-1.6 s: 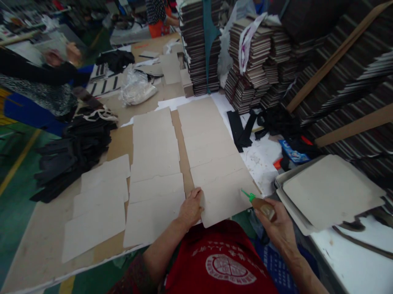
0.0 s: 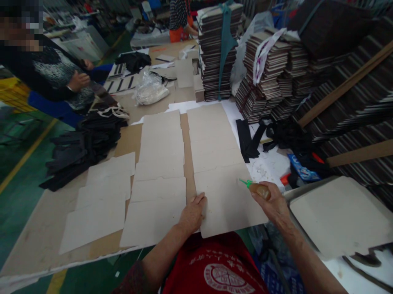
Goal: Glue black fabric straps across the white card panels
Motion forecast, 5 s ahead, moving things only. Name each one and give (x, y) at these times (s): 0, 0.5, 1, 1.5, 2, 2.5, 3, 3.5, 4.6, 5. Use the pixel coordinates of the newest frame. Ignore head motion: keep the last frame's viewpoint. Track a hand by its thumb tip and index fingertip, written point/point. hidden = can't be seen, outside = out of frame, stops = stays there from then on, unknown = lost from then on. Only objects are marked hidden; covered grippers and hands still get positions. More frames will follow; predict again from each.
amber glue bottle with green nozzle: (259, 190) (255, 188) (255, 191) (233, 192) (222, 195) (224, 194) (223, 179) (215, 170) (252, 160) (247, 166)
left hand: (199, 218)/(206, 199) (199, 217)/(206, 199) (199, 218)/(207, 199) (200, 218)/(207, 199) (199, 217)/(207, 199) (201, 216)/(208, 200) (199, 211)/(206, 204) (198, 185)/(202, 180) (193, 178)/(198, 178) (193, 178)/(197, 178)
right hand: (254, 193)/(259, 184) (252, 190)/(254, 183) (252, 193)/(255, 185) (232, 196)/(233, 187) (221, 198)/(219, 191) (222, 198)/(222, 190) (218, 182)/(226, 176) (213, 174)/(213, 167) (247, 162)/(255, 156) (243, 170)/(247, 163)

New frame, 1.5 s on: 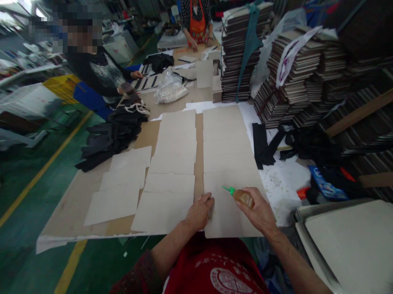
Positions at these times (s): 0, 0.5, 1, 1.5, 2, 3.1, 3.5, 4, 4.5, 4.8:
amber glue bottle with green nozzle: (243, 197) (230, 198) (233, 198) (233, 183) (226, 172) (267, 167) (260, 172) (263, 171) (259, 168) (261, 156)
left hand: (205, 217)/(214, 200) (205, 216)/(215, 199) (206, 215)/(215, 201) (206, 210)/(213, 204) (207, 185)/(211, 180) (203, 177)/(207, 177) (203, 177)/(207, 177) (203, 177)/(208, 177) (203, 178)/(209, 176) (202, 172)/(207, 172)
right hand: (240, 201)/(243, 191) (229, 201)/(228, 193) (230, 201)/(231, 193) (227, 185)/(236, 179) (223, 176)/(224, 169) (261, 167)/(270, 163) (256, 175)/(260, 169) (259, 173)/(261, 166) (254, 170)/(260, 164) (255, 156)/(263, 152)

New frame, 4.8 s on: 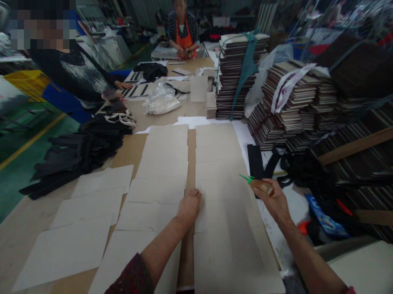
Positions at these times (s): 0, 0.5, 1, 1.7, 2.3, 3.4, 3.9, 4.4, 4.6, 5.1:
amber glue bottle with green nozzle: (261, 186) (250, 177) (253, 178) (228, 178) (217, 176) (247, 156) (246, 155) (236, 154) (232, 154) (219, 157)
left hand: (194, 202)/(199, 201) (197, 190)/(201, 190) (197, 190)/(201, 190) (198, 191)/(202, 188) (199, 190)/(202, 189) (194, 172)/(200, 171) (195, 172)/(200, 170) stops
right hand: (255, 188)/(262, 181) (247, 180)/(249, 173) (249, 180)/(251, 174) (226, 182)/(227, 174) (217, 180)/(216, 174) (243, 159)/(247, 153) (243, 158)/(244, 153) unknown

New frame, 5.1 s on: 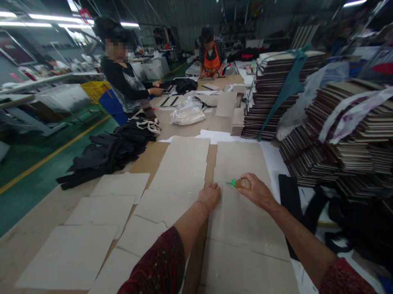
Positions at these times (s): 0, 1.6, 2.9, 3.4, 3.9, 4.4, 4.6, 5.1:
amber glue bottle with green nozzle: (243, 184) (272, 167) (248, 163) (240, 163) (237, 160) (270, 151) (269, 153) (262, 149)
left hand: (215, 195)/(218, 193) (210, 185)/(216, 179) (212, 179)/(218, 177) (213, 180)/(219, 176) (215, 179)/(219, 175) (221, 175)/(219, 172) (219, 174)/(219, 172) (216, 171)/(219, 172)
right hand: (240, 188)/(240, 181) (267, 170)/(271, 164) (244, 167)/(247, 161) (238, 168)/(238, 161) (236, 165)/(235, 158) (264, 152)/(270, 148) (264, 155)/(270, 150) (258, 152)/(260, 148)

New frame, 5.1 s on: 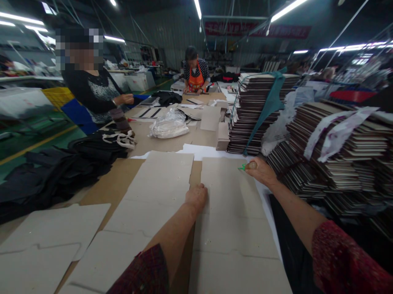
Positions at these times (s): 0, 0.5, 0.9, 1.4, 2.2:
amber glue bottle with green nozzle: (251, 167) (253, 166) (248, 163) (226, 166) (221, 163)
right hand: (247, 170)/(249, 165) (248, 170)/(251, 166) (242, 165)/(247, 160) (223, 170)/(224, 163) (220, 168)/(220, 162)

